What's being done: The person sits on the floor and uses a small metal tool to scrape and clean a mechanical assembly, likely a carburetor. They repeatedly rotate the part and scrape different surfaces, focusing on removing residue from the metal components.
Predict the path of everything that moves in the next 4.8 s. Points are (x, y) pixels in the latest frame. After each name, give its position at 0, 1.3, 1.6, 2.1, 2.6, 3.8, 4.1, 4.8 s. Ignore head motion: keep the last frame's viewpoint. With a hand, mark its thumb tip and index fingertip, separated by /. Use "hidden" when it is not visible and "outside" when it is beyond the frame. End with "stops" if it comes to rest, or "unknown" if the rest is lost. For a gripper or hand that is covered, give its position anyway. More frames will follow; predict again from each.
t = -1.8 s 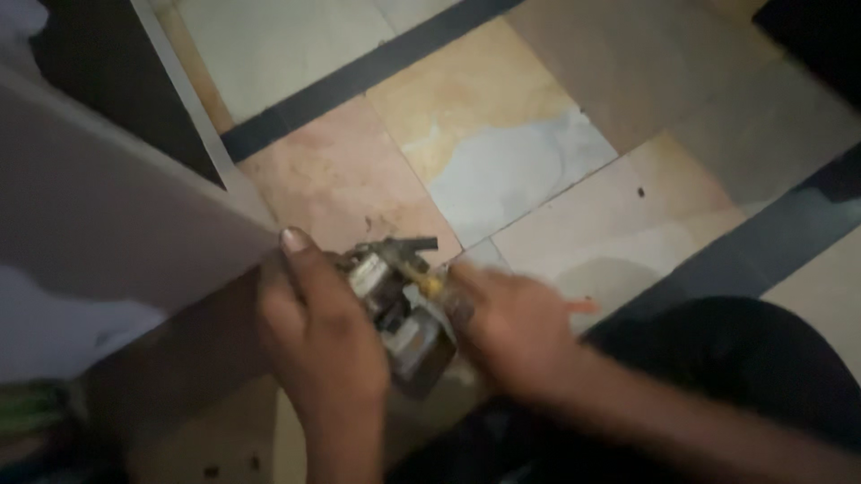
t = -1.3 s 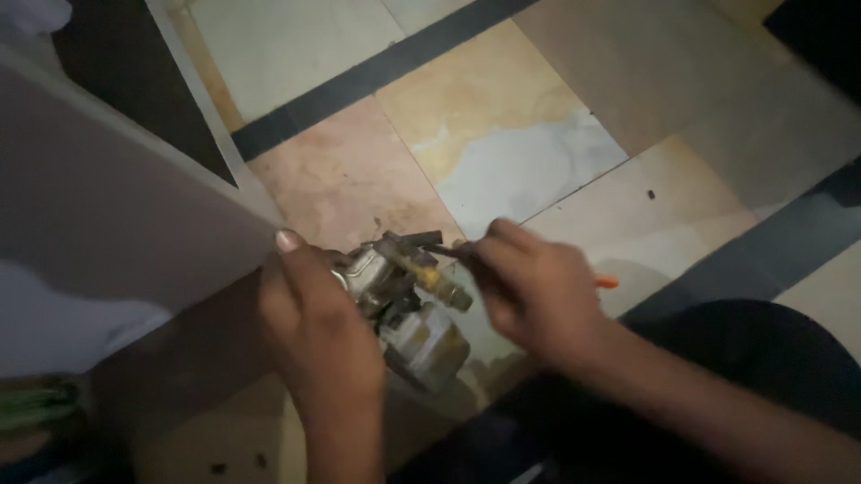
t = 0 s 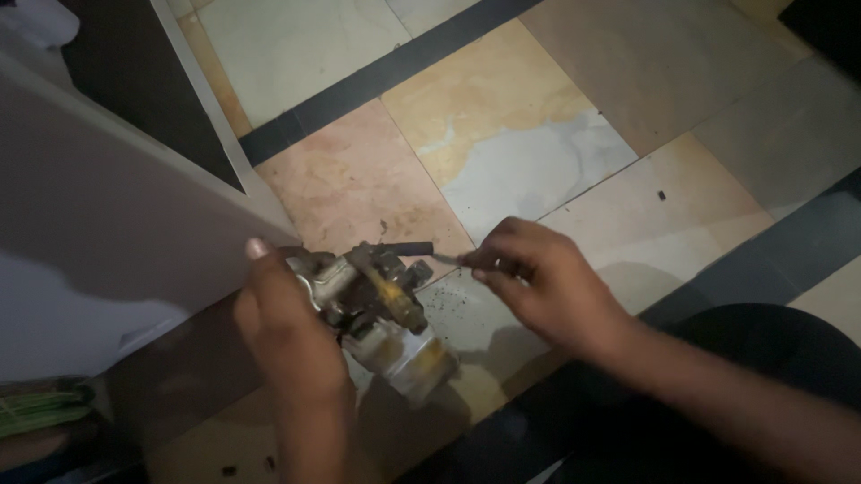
metal master cylinder assembly with plastic reservoir: (374, 309) (399, 301) (387, 300) (382, 304) (367, 274) (362, 292) (335, 297) (289, 320)
small knife with orange handle: (484, 265) (518, 281) (509, 218) (487, 235) (533, 164) (529, 158) (535, 156) (532, 168)
left hand: (249, 247)/(314, 258) (283, 239)/(336, 259) (272, 239)/(331, 270) (272, 230)/(333, 260) (332, 234)/(289, 234) (329, 263)/(290, 246) (281, 274)/(261, 256) (128, 341)/(180, 283)
right hand: (481, 282)/(466, 270) (469, 298)/(461, 287) (508, 226)/(502, 228) (477, 237)/(472, 235) (530, 164)/(526, 161) (529, 160)/(529, 162) (535, 156)/(537, 159) (532, 169)/(531, 172)

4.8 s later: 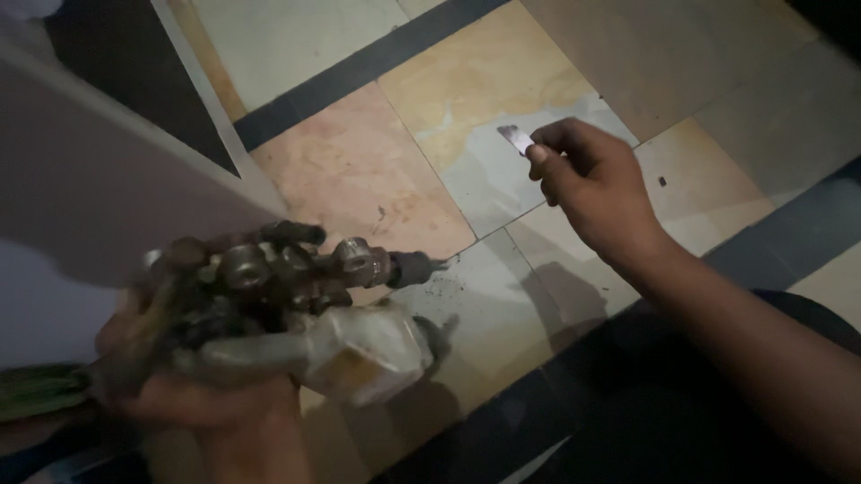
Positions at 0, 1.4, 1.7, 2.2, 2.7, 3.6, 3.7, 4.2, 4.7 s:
metal master cylinder assembly with plastic reservoir: (276, 309) (355, 292) (354, 308) (370, 317) (362, 308) (374, 310) (375, 308) (382, 319) (367, 300)
small knife with orange handle: (531, 151) (513, 234) (532, 234) (536, 165) (523, 274) (540, 232) (547, 225) (548, 207) (545, 215)
left hand: (103, 332)/(159, 271) (211, 255)/(304, 232) (246, 316)/(321, 255) (255, 304)/(332, 244) (275, 278)/(327, 254) (294, 282)/(337, 257) (285, 293)/(330, 266) (302, 284)/(345, 264) (273, 280)/(316, 257)
right hand: (532, 152)/(530, 155) (487, 242)/(501, 244) (503, 237)/(512, 234) (528, 179)/(506, 140) (479, 313)/(446, 292) (498, 287)/(453, 278) (496, 279)/(463, 278) (508, 273)/(473, 275) (504, 276)/(480, 276)

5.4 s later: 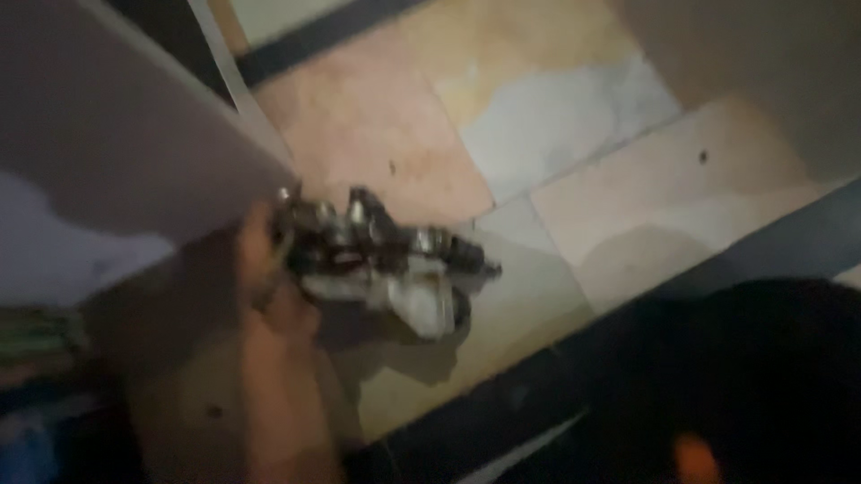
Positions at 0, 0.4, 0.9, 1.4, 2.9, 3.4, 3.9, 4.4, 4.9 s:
metal master cylinder assembly with plastic reservoir: (383, 262) (376, 247) (378, 254) (384, 246) (381, 233) (408, 257) (463, 262) (434, 242) (442, 237)
small knife with orange handle: (694, 457) (772, 483) hidden hidden (394, 167) hidden hidden hidden hidden
left hand: (286, 205)/(300, 191) (273, 182)/(311, 193) (295, 185)/(323, 199) (296, 175)/(324, 192) (314, 158)/(342, 144) (358, 199)/(362, 201) (422, 225)/(410, 189) (359, 233)/(337, 225) (371, 233)/(356, 227)
right hand: (547, 449)/(522, 433) outside outside/(554, 479) (603, 463)/(550, 448) (494, 177)/(483, 169) (499, 171)/(494, 178) (489, 213)/(479, 220) (537, 195)/(540, 205) (562, 172)/(559, 172)

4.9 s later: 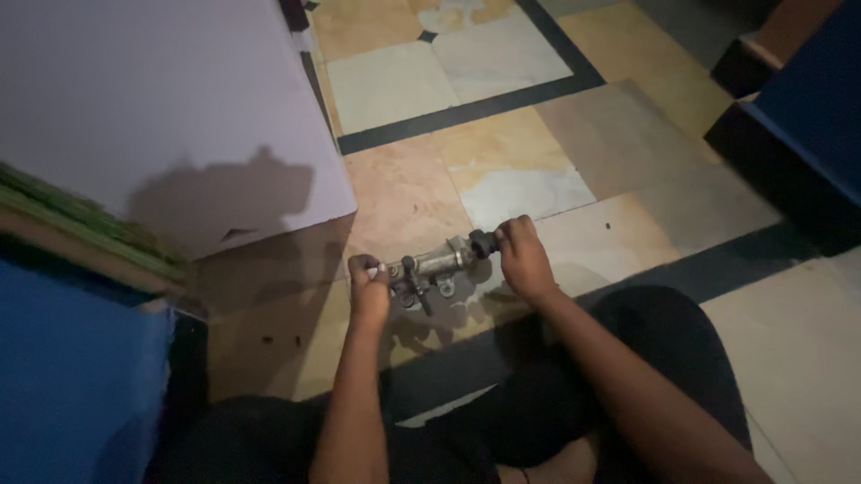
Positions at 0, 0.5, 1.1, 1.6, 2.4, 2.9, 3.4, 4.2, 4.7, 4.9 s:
metal master cylinder assembly with plastic reservoir: (430, 269) (410, 251) (424, 257) (405, 249) (484, 240) (484, 231) (486, 235) (451, 232) (456, 227) (458, 222)
small knife with orange handle: (515, 242) (521, 229) (498, 251) (494, 251) (496, 263) stops
left hand: (383, 267)/(374, 262) (360, 265)/(372, 274) (358, 254)/(374, 270) (394, 252)/(355, 257) (474, 283)/(451, 248) (472, 272)/(454, 248) (487, 277)/(457, 251) (442, 264)/(435, 251) (449, 256)/(440, 245) (441, 242)/(440, 237)
right hand: (501, 231)/(501, 233) (523, 233)/(512, 229) (491, 247)/(491, 263) (500, 257)/(500, 260) (495, 218)/(494, 226) (505, 208)/(514, 207) (515, 206)/(505, 204) (496, 201)/(486, 206) (507, 190)/(481, 197) (512, 187)/(474, 192)

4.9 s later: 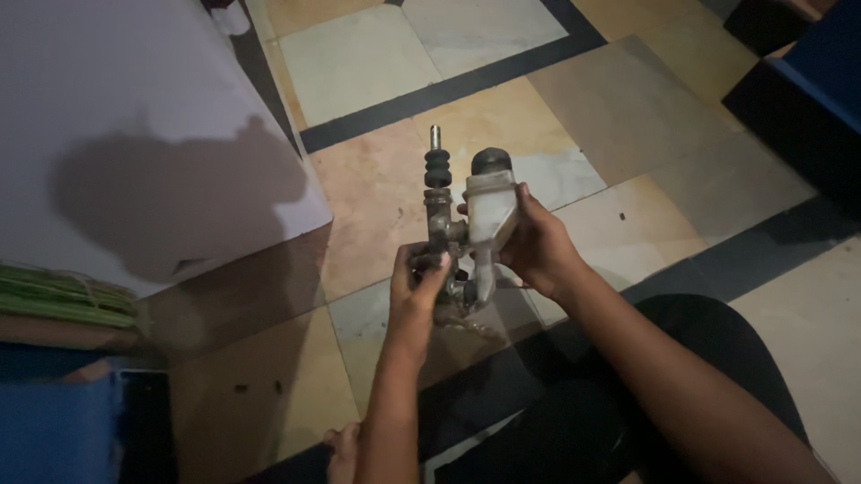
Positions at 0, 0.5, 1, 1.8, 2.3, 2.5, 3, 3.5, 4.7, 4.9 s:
metal master cylinder assembly with plastic reservoir: (460, 229) (460, 222) (428, 241) (419, 240) (440, 245) (441, 247) (450, 253) (456, 256) (460, 264) (453, 261)
small knife with orange handle: (515, 284) (515, 284) (518, 271) (512, 256) (524, 252) (514, 248) (482, 282) (485, 275) (482, 269) (479, 267)
left hand: (443, 257)/(440, 248) (458, 270)/(432, 235) (440, 273)/(393, 235) (433, 293)/(369, 241) (438, 283)/(423, 237) (427, 282)/(418, 239) (436, 281)/(434, 248) (431, 277)/(423, 263) (436, 301)/(433, 306) (432, 278)/(432, 281)
right hand: (525, 181)/(475, 188) (525, 187)/(480, 184) (516, 299)/(514, 271) (512, 258)/(516, 251) (512, 259)/(504, 247) (503, 259)/(507, 249) (466, 288)/(465, 264) (467, 292)/(480, 267) (473, 280)/(476, 291) (466, 276)/(472, 290)

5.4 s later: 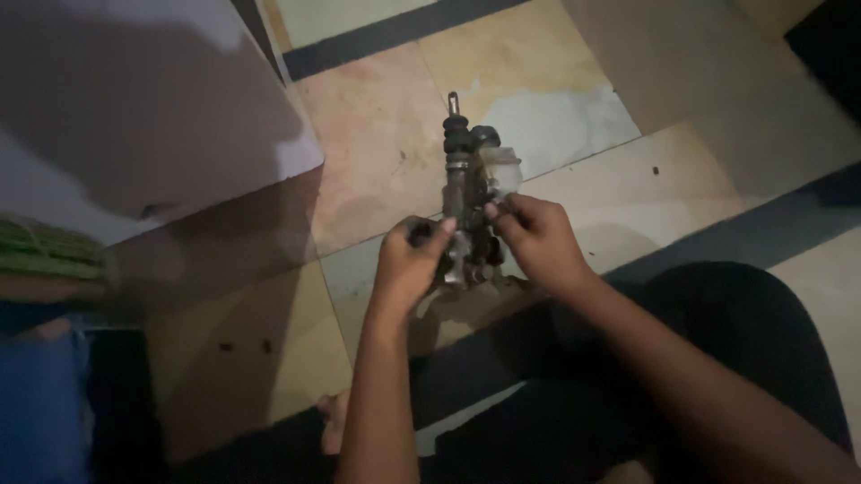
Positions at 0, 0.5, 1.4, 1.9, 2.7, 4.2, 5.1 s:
metal master cylinder assembly with plastic reservoir: (471, 204) (459, 176) (480, 139) (464, 170) (440, 163) (440, 177) (410, 205)
small knife with orange handle: (506, 211) (524, 182) (570, 200) (549, 217) (519, 209) (556, 211) (567, 192)
left hand: (451, 223)/(438, 227) (404, 181)/(426, 178) (513, 204)/(476, 161) (483, 176)/(391, 135) (486, 169)/(334, 128) (463, 220)/(342, 110) (397, 193)/(371, 159)
right hand: (490, 211)/(500, 228) (507, 180)/(502, 203) (589, 153)/(552, 165) (560, 163)/(535, 184) (517, 215)/(513, 211) (581, 143)/(540, 151) (531, 203)/(528, 187)

